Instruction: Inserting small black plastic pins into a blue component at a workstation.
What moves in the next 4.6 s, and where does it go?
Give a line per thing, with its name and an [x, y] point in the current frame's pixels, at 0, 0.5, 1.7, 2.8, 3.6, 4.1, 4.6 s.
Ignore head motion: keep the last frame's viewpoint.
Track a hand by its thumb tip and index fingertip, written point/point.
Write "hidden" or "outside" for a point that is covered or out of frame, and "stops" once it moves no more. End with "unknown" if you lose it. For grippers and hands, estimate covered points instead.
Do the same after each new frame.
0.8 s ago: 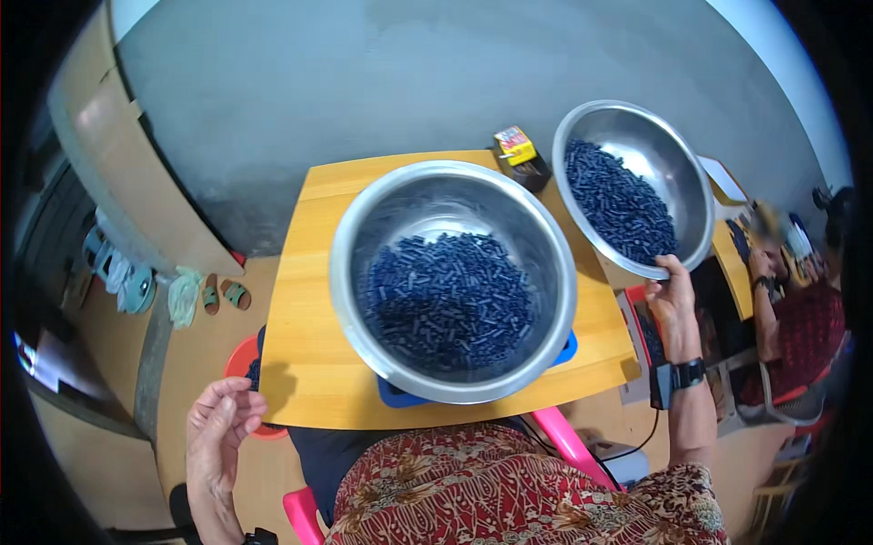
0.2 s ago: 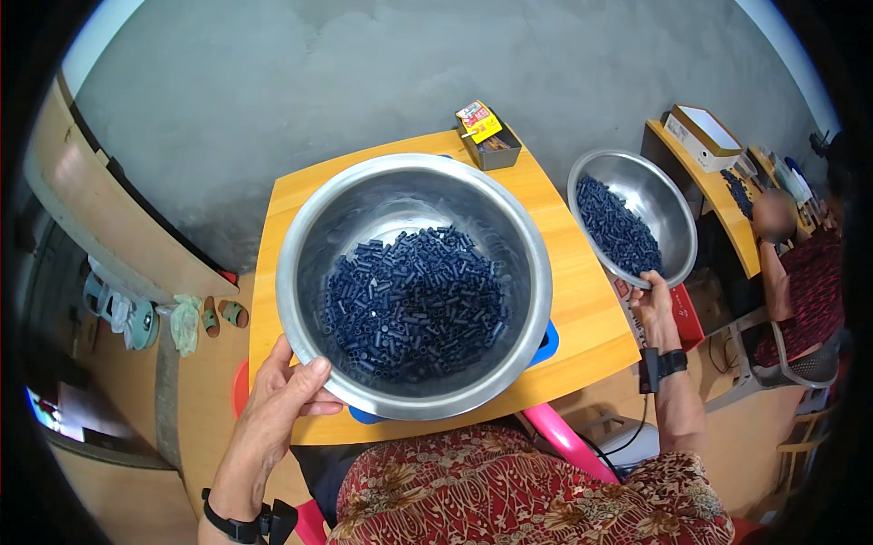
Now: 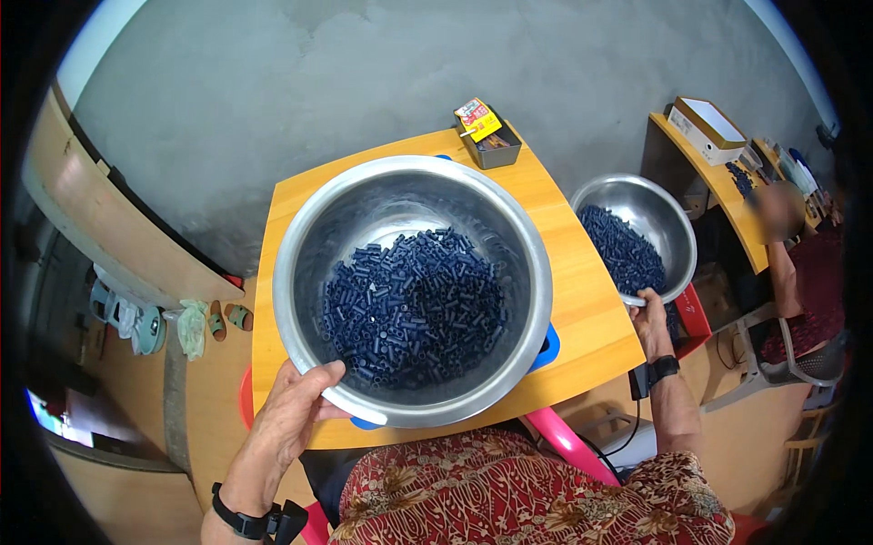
shallow steel bowl of dark plastic parts: [632, 240] [611, 282] hidden hidden [572, 308] [572, 308] hidden
large deep steel bowl of dark plastic parts: [412, 290] [411, 290] [412, 287] [406, 281] [575, 179] [610, 228] [566, 301]
left hand: [342, 364]/[339, 348] [336, 379]/[322, 364] [340, 375]/[332, 368] [336, 365]/[330, 340] [301, 370]/[304, 354] [308, 371]/[310, 356] [321, 370]/[321, 359]
right hand: [638, 289]/[639, 296] [573, 317]/[568, 321] [552, 317]/[548, 319] [509, 286]/[502, 260] [614, 247]/[609, 248] [619, 278]/[618, 277] [554, 331]/[553, 332]

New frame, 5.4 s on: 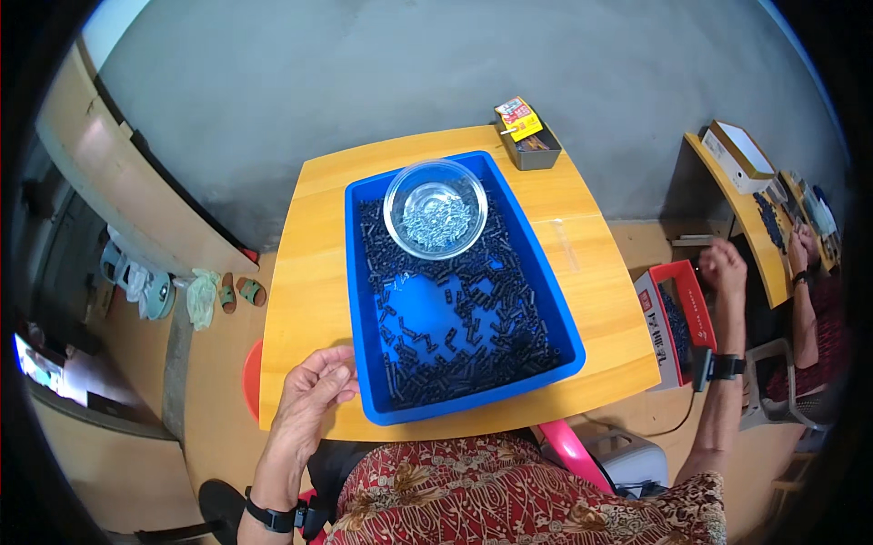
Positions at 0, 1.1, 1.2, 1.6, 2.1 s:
clear plastic bowl of small metal parts: [435, 210] [438, 207] [441, 206] [429, 175] [381, 193]
left hand: [345, 365]/[351, 352] [312, 390]/[323, 374] [306, 381]/[318, 364] [308, 293]/[318, 281] [330, 231]/[333, 233]
right hand: [713, 247]/[711, 241] [473, 257]/[470, 240] [471, 252]/[468, 240] [467, 208]/[468, 201] [434, 234]/[437, 227]

